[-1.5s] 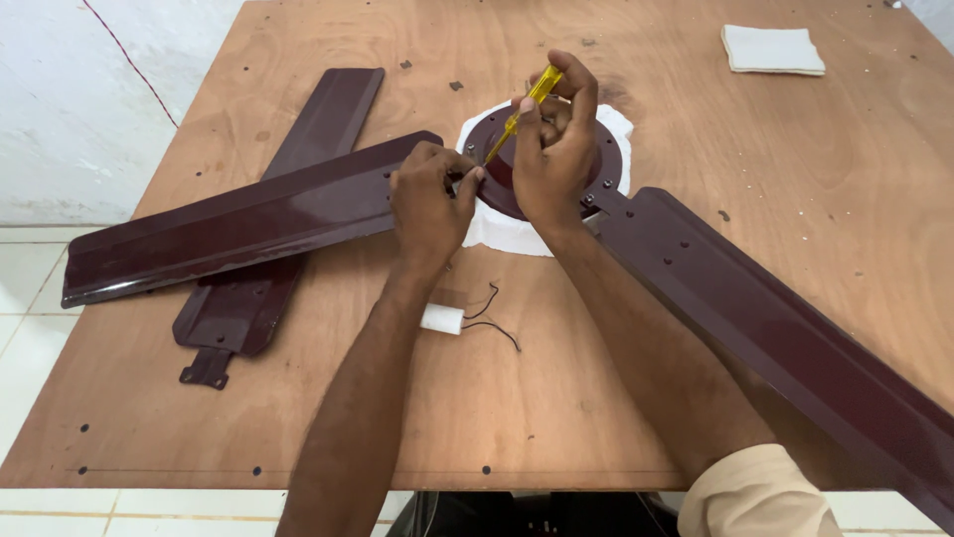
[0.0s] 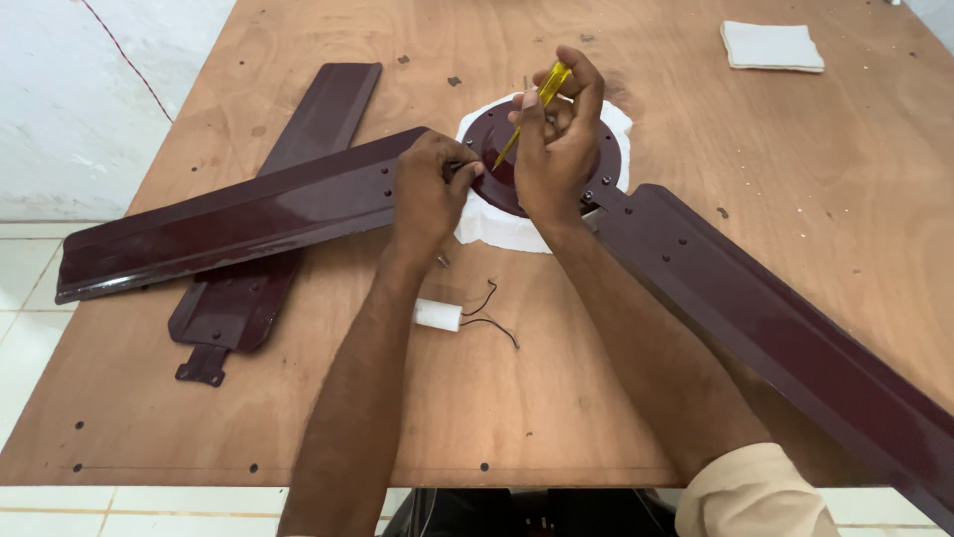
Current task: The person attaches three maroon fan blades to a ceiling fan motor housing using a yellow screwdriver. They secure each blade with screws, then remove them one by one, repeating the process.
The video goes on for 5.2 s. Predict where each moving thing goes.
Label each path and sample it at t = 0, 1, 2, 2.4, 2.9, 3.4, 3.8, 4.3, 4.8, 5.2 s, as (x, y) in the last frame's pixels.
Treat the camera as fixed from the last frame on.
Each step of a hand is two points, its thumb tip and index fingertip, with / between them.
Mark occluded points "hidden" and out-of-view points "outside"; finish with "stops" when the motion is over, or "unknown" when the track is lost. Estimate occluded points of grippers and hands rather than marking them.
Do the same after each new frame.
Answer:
maroon fan blade with metal plate: (253, 218) (253, 218) (253, 218) (253, 218) (253, 218) (253, 218) (253, 218) (290, 217) (255, 213) (225, 202)
left hand: (480, 168)/(476, 161) (475, 169)/(470, 160) (421, 125)/(421, 111) (421, 116)/(435, 103) (459, 144)/(460, 132) (461, 134)/(443, 133) (419, 124)/(408, 106) (288, 184)/(270, 207) (356, 212)/(362, 226) (307, 196)/(274, 192)
right hand: (531, 92)/(562, 53) (527, 95)/(551, 57) (525, 96)/(548, 59) (519, 99)/(539, 60) stops

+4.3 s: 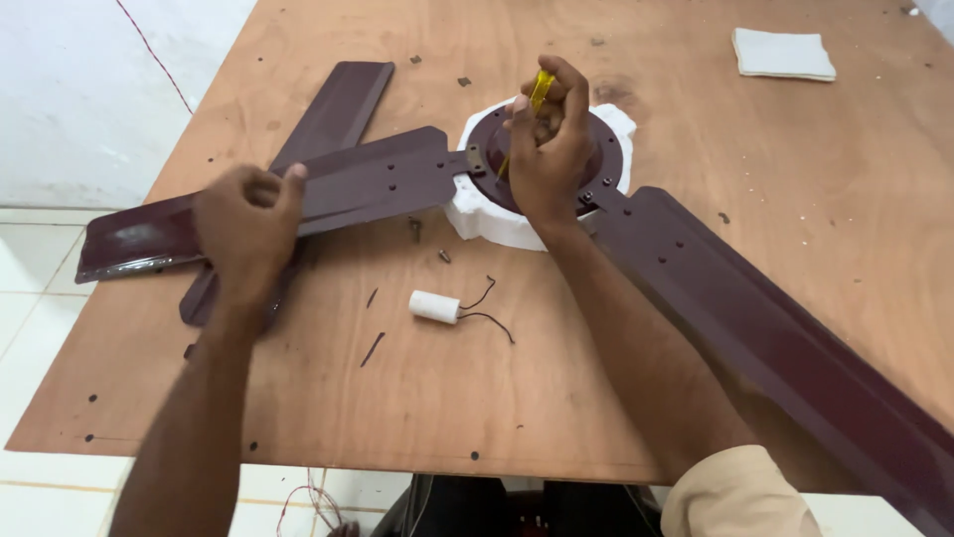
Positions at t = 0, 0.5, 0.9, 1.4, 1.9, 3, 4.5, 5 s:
yellow screwdriver: (532, 107) (530, 99) (535, 103) (529, 104) (528, 102) (539, 96) hidden outside
maroon fan blade with metal plate: (298, 200) (266, 195) (238, 183) (214, 115) (278, 151) (306, 166) (302, 196) (302, 196)
maroon fan blade: (784, 340) (784, 340) (784, 340) (784, 340) (784, 340) (784, 340) (805, 413) (530, 420)
maroon fan motor housing: (544, 161) (544, 161) (544, 161) (544, 161) (544, 161) (544, 161) (568, 156) (579, 171)
white foam base: (499, 227) (499, 227) (499, 227) (499, 227) (499, 227) (499, 227) (542, 224) (620, 220)
left hand: (299, 169)/(281, 190) (363, 198)/(369, 213) (317, 182)/(286, 177) (173, 166)/(184, 159) (211, 192)/(207, 199) (323, 240)/(255, 206) (723, 403)/(744, 393) (443, 401)/(467, 393)
right hand: (522, 92)/(545, 56) (519, 87)/(544, 51) (521, 89)/(544, 52) (517, 91)/(539, 56) (515, 91)/(538, 57) (531, 83)/(559, 45) outside outside/(733, 516)

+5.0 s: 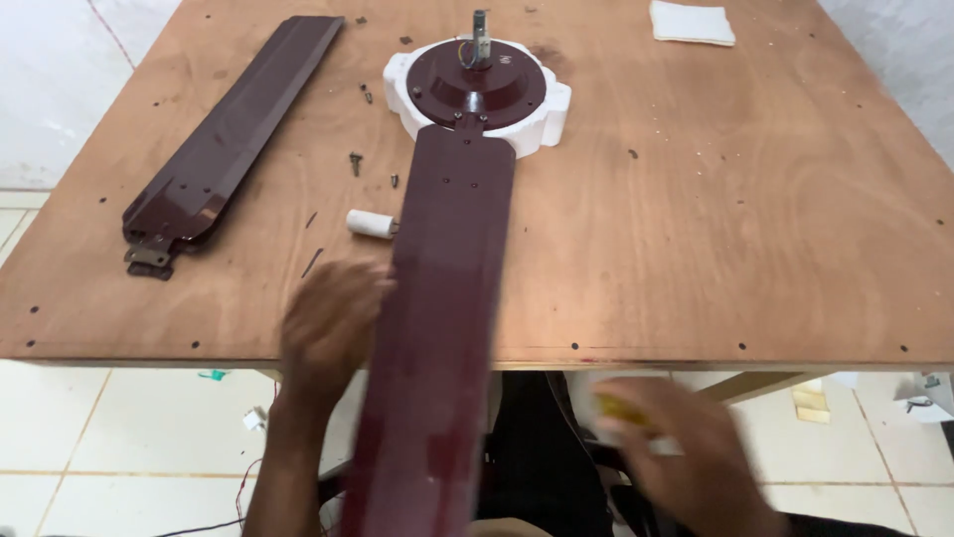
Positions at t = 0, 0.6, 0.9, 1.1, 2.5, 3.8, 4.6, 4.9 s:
yellow screwdriver: (623, 409) (597, 344) (583, 309) (598, 262) (535, 73) (435, 19) stops
maroon fan blade: (437, 306) (306, 315) (199, 239) (167, 181) (241, 64) (230, 79) stops
maroon fan motor housing: (477, 82) (489, 85) (459, 87) (444, 74) (497, 113) (488, 109) stops
white foam base: (522, 137) (516, 149) (468, 156) (452, 145) (487, 188) stops
left hand: (363, 299)/(384, 289) (241, 437)/(245, 426) (85, 361)/(100, 342) (65, 196)/(22, 214) (398, 68)/(381, 32) (375, 97)/(356, 80) stops
right hand: (615, 420)/(612, 388) (384, 427)/(361, 390) (546, 290)/(537, 269) (585, 215)/(572, 214) (531, 72)/(573, 15) (422, 16)/outside (437, 2)/outside (420, 7)/outside

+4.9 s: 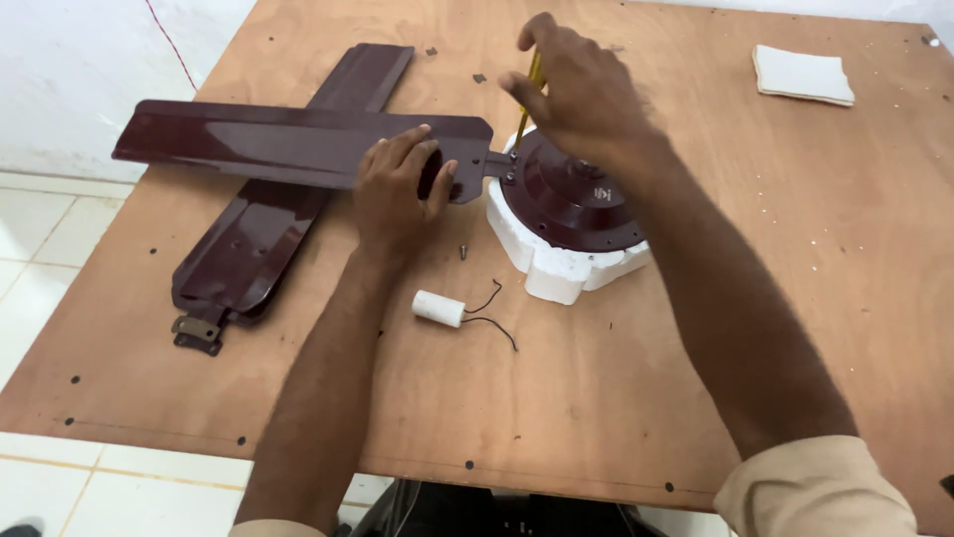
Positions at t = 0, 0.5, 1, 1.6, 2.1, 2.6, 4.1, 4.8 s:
left hand: (448, 166)/(430, 144) (446, 165)/(429, 146) (468, 140)/(463, 97) (518, 111)/(528, 86) (533, 100)/(522, 92) (529, 93)/(517, 89) (525, 108)/(513, 105) (525, 101)/(516, 79)
right hand: (513, 74)/(529, 41) (513, 76)/(518, 52) (502, 80)/(525, 45) (502, 69)/(522, 40) (514, 64)/(519, 39) (518, 68)/(502, 36) (523, 81)/(512, 31) (514, 72)/(512, 27)

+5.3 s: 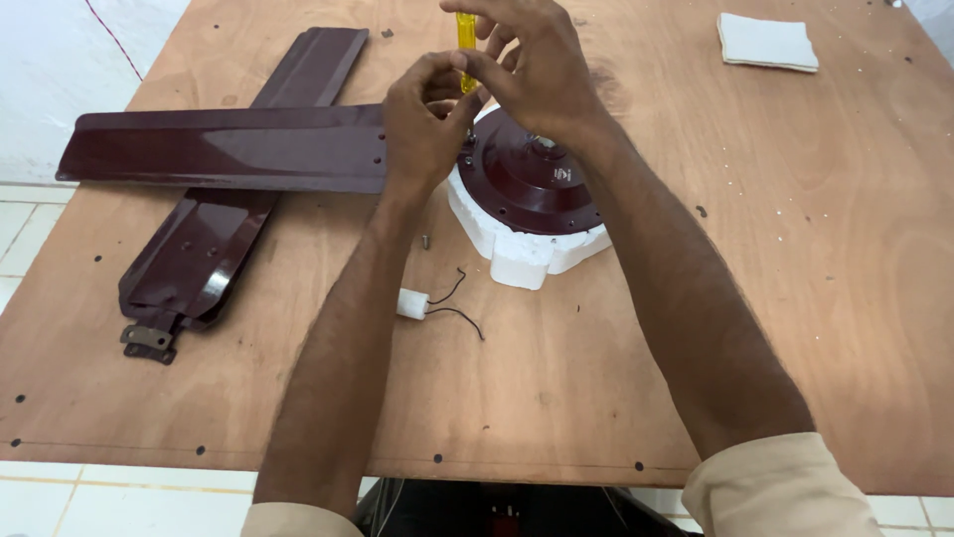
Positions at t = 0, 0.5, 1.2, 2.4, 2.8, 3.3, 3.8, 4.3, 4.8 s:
left hand: (480, 90)/(465, 64) (485, 95)/(471, 69) (473, 85)/(472, 55) (473, 80)/(471, 68) (472, 83)/(473, 57) (464, 102)/(453, 81) (450, 125)/(453, 73) (482, 94)/(465, 72) (491, 92)/(479, 73)
right hand: (461, 55)/(449, 5) (454, 49)/(455, 11) (466, 53)/outside (471, 61)/outside (465, 57)/outside (468, 49)/(463, 2) (470, 36)/(469, 7) (454, 59)/(456, 7) (454, 45)/(464, 19)

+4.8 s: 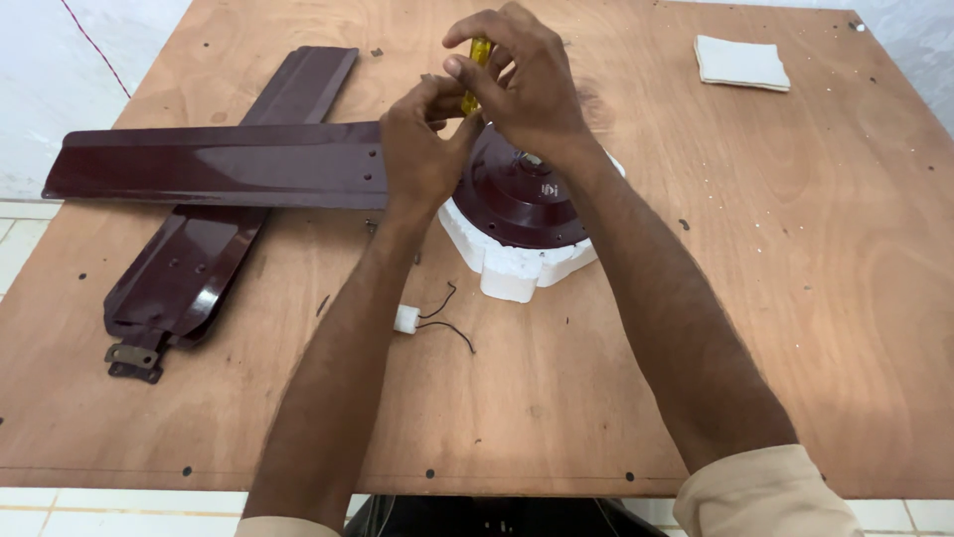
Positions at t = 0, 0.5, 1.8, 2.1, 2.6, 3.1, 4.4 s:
left hand: (478, 109)/(466, 90) (474, 111)/(456, 91) (465, 131)/(471, 106) (468, 121)/(465, 107) (459, 154)/(465, 131) stops
right hand: (442, 64)/(451, 39) (458, 63)/(458, 19) (463, 65)/(474, 12) (464, 70)/(469, 22) (449, 79)/(474, 35) (468, 72)/(454, 17) (461, 76)/(458, 39)

